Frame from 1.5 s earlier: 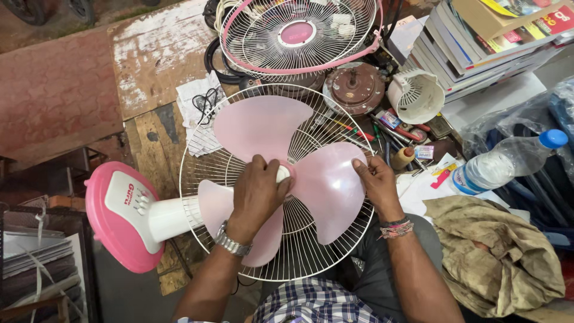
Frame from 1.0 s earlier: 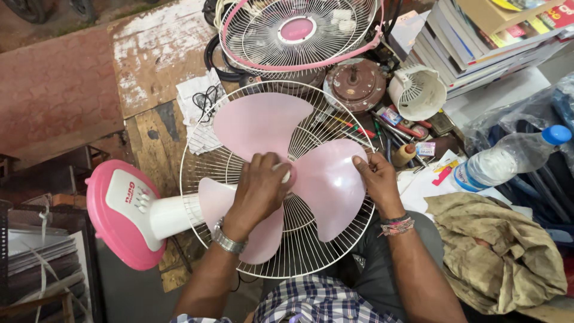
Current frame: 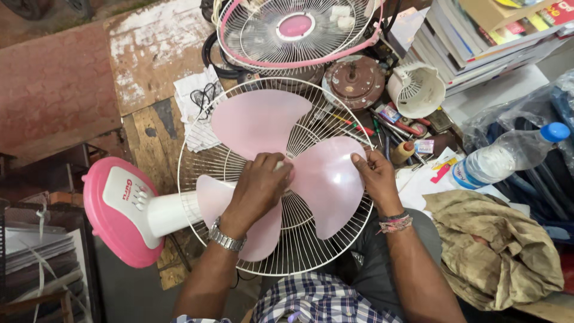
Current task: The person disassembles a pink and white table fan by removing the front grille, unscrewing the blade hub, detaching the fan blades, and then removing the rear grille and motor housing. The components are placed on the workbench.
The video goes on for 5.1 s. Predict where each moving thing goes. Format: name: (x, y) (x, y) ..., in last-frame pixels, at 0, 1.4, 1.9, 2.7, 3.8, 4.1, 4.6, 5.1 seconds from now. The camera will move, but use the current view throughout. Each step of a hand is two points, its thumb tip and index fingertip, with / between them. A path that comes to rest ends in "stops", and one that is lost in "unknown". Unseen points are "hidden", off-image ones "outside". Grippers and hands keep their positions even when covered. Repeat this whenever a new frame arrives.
pink three-blade fan propeller: (283, 169) (281, 168) (288, 163) (305, 161) (312, 175) stops
small white blade cap: (282, 167) hidden (267, 169) (281, 167) hidden hidden hidden hidden
white wire rear grille: (276, 177) (276, 177) (286, 165) (298, 153) (307, 170) (307, 171) (304, 171) (301, 170)
pink and white fan body: (154, 214) (154, 214) (164, 209) (180, 203) (190, 218) (190, 218) (188, 217) (186, 226)
left hand: (287, 176)/(288, 166) (280, 167)/(264, 174) (289, 164)/(274, 166) (297, 158)/(290, 162) (308, 178)/(300, 193) (307, 176)/(301, 188) (310, 178)/(303, 186) (297, 169)/(294, 189)
right hand: (354, 156)/(355, 165) (350, 160)/(353, 157) (359, 149)/(366, 145) (353, 155)/(365, 134) (314, 192)/(326, 177) (315, 193)/(326, 177) (314, 189)/(326, 178) (314, 191)/(324, 168)

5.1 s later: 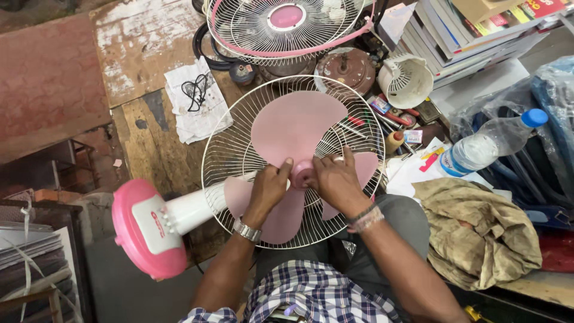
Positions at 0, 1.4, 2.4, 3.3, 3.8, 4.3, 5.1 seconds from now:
pink three-blade fan propeller: (302, 169) (278, 144) (276, 150) (278, 149) (279, 146) (295, 146) (294, 138)
small white blade cap: hidden (251, 146) (247, 155) (252, 157) (255, 158) (270, 159) (266, 152)
wooden-handled hammer: hidden hidden hidden hidden (401, 89) (343, 161) (334, 145)
white wire rear grille: (294, 161) (276, 142) (273, 145) (273, 145) (275, 146) (295, 151) (292, 142)
pink and white fan body: (178, 220) (156, 186) (151, 191) (156, 192) (160, 194) (172, 183) (170, 189)
left hand: (290, 161)/(287, 182) (255, 125)/(255, 140) (250, 131)/(254, 150) (250, 130)/(257, 149) (252, 136)/(256, 151) (269, 133)/(277, 149) (264, 126)/(274, 142)
right hand: (308, 183)/(317, 160) (347, 150)/(343, 153) (346, 119)/(333, 121) (354, 125)/(348, 128) (394, 125)/(389, 122) (337, 190)/(350, 168) (320, 168)/(332, 142)

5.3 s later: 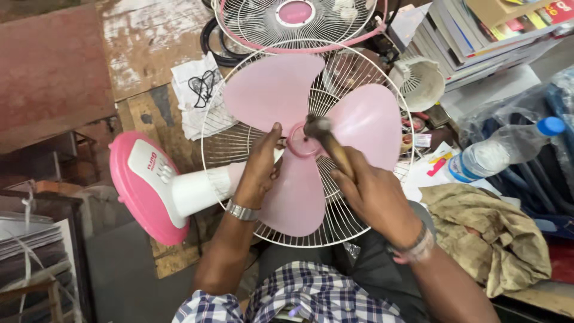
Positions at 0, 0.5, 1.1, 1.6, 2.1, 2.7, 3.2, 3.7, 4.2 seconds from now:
pink three-blade fan propeller: (303, 139) (306, 136) (307, 134) (308, 134) (306, 137) (308, 85) (311, 51) (322, 24) (293, 17)
small white blade cap: (278, 154) (279, 149) (275, 143) (275, 142) (274, 145) (257, 97) (253, 70) (273, 14) (243, 42)
wooden-handled hammer: (330, 145) (343, 145) (357, 149) (356, 161) (340, 151) (360, 151) (354, 166) (355, 167) (348, 174)
white wire rear grille: (308, 144) (310, 139) (307, 136) (305, 138) (306, 141) (326, 165) stops
pink and white fan body: (179, 190) (185, 197) (185, 205) (189, 212) (187, 215) (189, 223) stops
left hand: (276, 122)/(287, 137) (276, 121)/(289, 137) (271, 113)/(283, 131) (270, 111)/(281, 126) (274, 111)/(283, 122) (243, 64)/(262, 92) (235, 26)/(261, 56) outside (220, 12)/(247, 19)
right hand: (338, 175)/(347, 151) (336, 171)/(348, 145) (345, 175)/(355, 155) (342, 179)/(348, 157) (340, 171)/(350, 145) (349, 172)/(365, 149) (353, 183)/(358, 160) (353, 185)/(358, 166) (347, 189)/(349, 171)

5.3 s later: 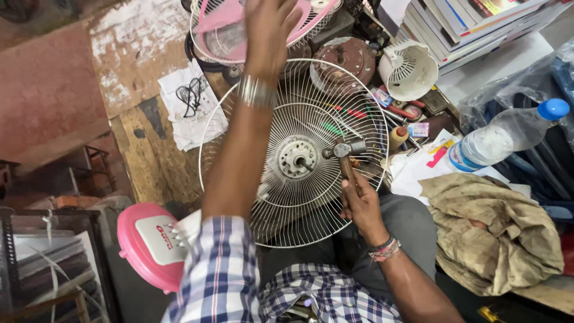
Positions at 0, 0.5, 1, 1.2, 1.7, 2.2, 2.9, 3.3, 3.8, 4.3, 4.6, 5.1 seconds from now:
wooden-handled hammer: (347, 167) (348, 166) (347, 171) (350, 172) (402, 159) hidden hidden hidden hidden hidden hidden hidden
white wire rear grille: (297, 158) (297, 158) (291, 157) (288, 154) (269, 140) (272, 143) (280, 143) (285, 145) (288, 140) stops
white scalloped lock nut: (298, 161) (298, 161) (298, 161) (298, 161) (298, 161) (298, 161) (298, 161) (298, 161) (278, 146) (281, 150) (283, 148) (282, 144)
pink and white fan body: (175, 238) (175, 238) (171, 234) (171, 230) (150, 209) (152, 211) (155, 211) (158, 219) (168, 212) (165, 217) (165, 212) (168, 203)
left hand: outside (219, 199)/(183, 193) (196, 177)/(198, 169) (191, 168)/(202, 167) (169, 144)/(181, 147) (171, 147)/(186, 150) (174, 141)/(187, 145) (176, 145)/(188, 147) (287, 160)/(268, 137) (285, 168)/(278, 139) (295, 160)/(272, 143) (295, 159)/(272, 134)
right hand: (343, 183)/(343, 167) (336, 189)/(346, 167) (336, 190)/(349, 168) (338, 190)/(352, 168) (386, 179)/(400, 162) (354, 187)/(350, 184) (356, 157)/(363, 153) (370, 153)/(371, 144) (368, 154)/(369, 148) stops

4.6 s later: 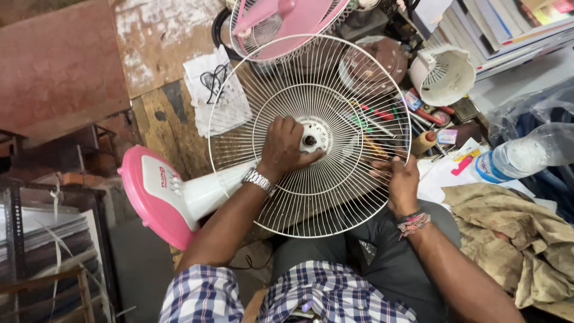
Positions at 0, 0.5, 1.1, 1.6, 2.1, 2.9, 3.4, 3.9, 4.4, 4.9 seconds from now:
left hand: (320, 154)/(298, 136) (321, 153)/(300, 127) (309, 143)/(288, 143) (308, 155)/(301, 134) (302, 152)/(292, 125) (303, 138)/(286, 142) (306, 158)/(303, 128) (302, 141)/(287, 143) (305, 158)/(299, 135) (302, 147)/(287, 141)

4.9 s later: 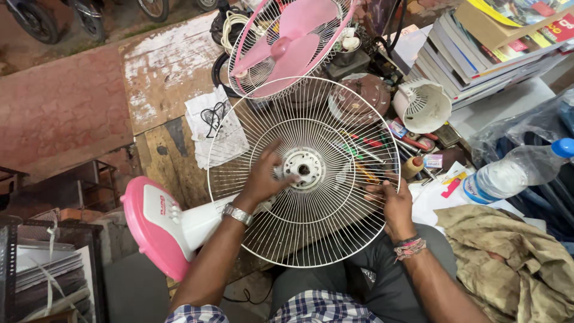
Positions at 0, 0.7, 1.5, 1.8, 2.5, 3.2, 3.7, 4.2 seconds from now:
white wire rear grille: (304, 170) (305, 169) (314, 184) (317, 187) (312, 183) (318, 119) (262, 165) (231, 155)
white scalloped lock nut: (302, 170) (304, 168) (316, 196) (321, 208) (157, 209) (206, 255) (226, 276) (150, 248)
pink and white fan body: (187, 224) (189, 223) (199, 240) (202, 244) (200, 252) stops
left hand: (296, 176)/(281, 170) (299, 184)/(285, 156) (320, 211)/(314, 183) (327, 226)/(319, 194) (180, 215)/(137, 208) (224, 269)/(190, 252) (240, 287)/(215, 265) (171, 253)/(140, 236)
right hand: (386, 181)/(385, 172) (387, 182)/(386, 173) (401, 196)/(397, 188) (407, 204)/(404, 193) (413, 198)/(406, 186) (417, 176)/(412, 165) (344, 178)/(346, 169) (288, 170)/(304, 155)

